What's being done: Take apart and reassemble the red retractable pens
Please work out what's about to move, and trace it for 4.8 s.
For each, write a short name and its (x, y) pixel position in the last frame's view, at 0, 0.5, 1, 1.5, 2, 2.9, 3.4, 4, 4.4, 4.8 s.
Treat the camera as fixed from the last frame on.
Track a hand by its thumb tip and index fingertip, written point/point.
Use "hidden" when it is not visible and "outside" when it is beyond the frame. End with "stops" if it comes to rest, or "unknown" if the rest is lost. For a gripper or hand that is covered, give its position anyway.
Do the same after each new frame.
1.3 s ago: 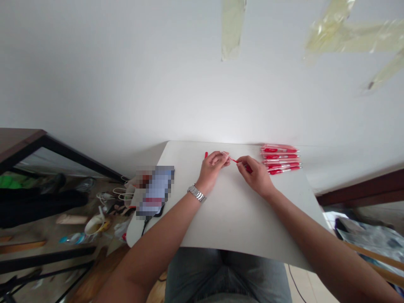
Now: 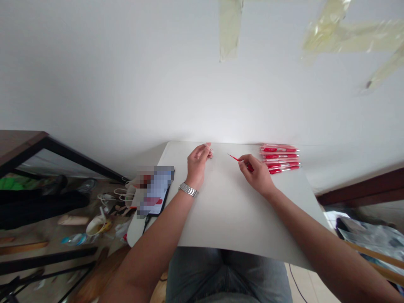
small metal pen spring: (210, 146) (202, 149) (201, 154) stops
left hand: (210, 147)/(210, 145) (204, 149)/(205, 147) (203, 153)/(201, 153) (205, 154)/(203, 155) (204, 153)/(202, 155) (207, 149)/(210, 149) (228, 159)/(228, 158) (234, 164)/(234, 161) stops

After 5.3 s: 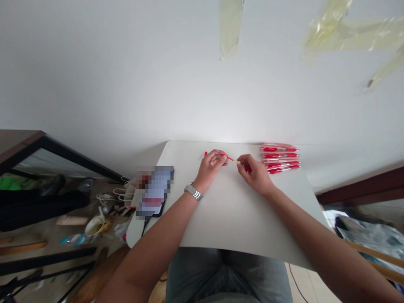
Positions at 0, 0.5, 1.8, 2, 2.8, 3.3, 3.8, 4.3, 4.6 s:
red ink refill: (229, 157) (214, 152) (216, 154) (216, 155) (215, 155) (215, 154) (215, 153) (215, 153) hidden
left hand: (228, 157)/(226, 157) (208, 146)/(208, 149) (216, 159)/(214, 158) (215, 160)/(214, 159) (217, 157)/(215, 156) (228, 161)/(228, 159) (232, 166)/(234, 164) (232, 166)/(233, 164) (228, 160)/(228, 160)

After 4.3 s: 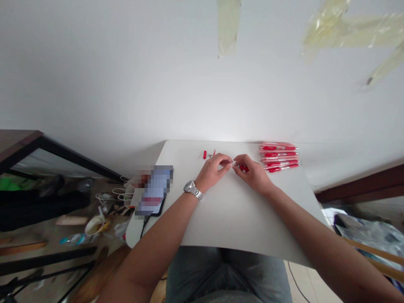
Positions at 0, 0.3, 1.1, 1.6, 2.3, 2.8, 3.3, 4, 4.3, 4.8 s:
red and clear pen barrel: (242, 166) (239, 162) (237, 158) stops
left hand: (231, 165)/(232, 163) (227, 159)/(227, 159) (223, 157)/(223, 156) (219, 154)/(219, 155) (217, 153)/(217, 155) (218, 153)/(218, 155) (217, 153)/(218, 155) (217, 152)/(216, 155) (215, 151)/(215, 154) (223, 157)/(224, 154)
right hand: (235, 169)/(235, 162) (237, 166)/(237, 158) (242, 161)/(240, 159) (244, 160)/(241, 158) (245, 159)/(242, 155) (245, 159)/(241, 156) (244, 159)/(241, 157) stops

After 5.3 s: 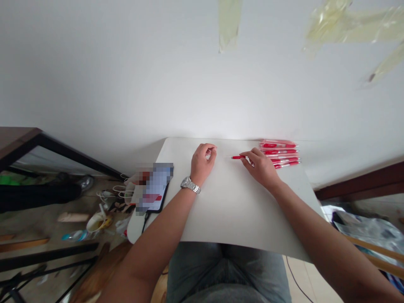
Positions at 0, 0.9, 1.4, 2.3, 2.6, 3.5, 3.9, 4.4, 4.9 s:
left hand: (216, 149)/(217, 150) (214, 149)/(215, 150) (214, 149)/(215, 150) (217, 151)/(217, 154) (218, 151)/(218, 155) (212, 151)/(213, 156) (213, 150)/(213, 155) (215, 157)/(219, 154) (218, 160)/(220, 160)
right hand: (242, 159)/(240, 156) (244, 158)/(241, 155) (245, 157)/(242, 156) (240, 160)/(239, 159) (239, 160)/(239, 160) (239, 164)/(240, 165) (239, 161)/(240, 161) (240, 158)/(238, 153) (239, 158)/(237, 156)

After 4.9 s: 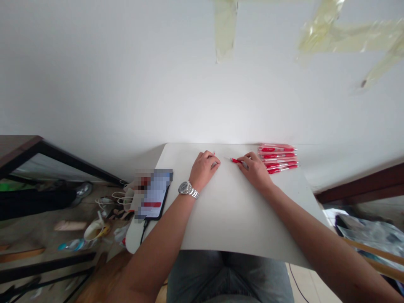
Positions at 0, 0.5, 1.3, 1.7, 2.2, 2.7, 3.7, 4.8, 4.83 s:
left hand: (218, 165)/(220, 165) (216, 159)/(218, 158) (218, 155)/(217, 153) (220, 157)/(218, 155) (222, 157)/(221, 157) (219, 155)/(220, 154) (205, 154)/(207, 156) (207, 165)/(206, 165) (207, 165)/(206, 165)

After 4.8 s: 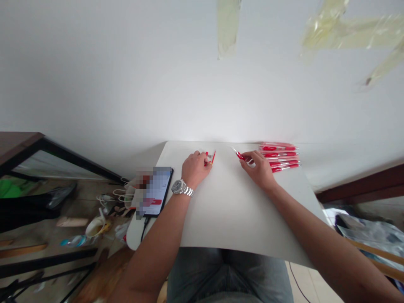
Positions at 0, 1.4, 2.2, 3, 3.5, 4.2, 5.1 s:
left hand: (208, 163)/(207, 163) (218, 153)/(218, 152) (222, 156)/(220, 156) (222, 156)/(222, 155) (211, 150)/(211, 151) (202, 152)/(204, 151) (207, 157)/(206, 157)

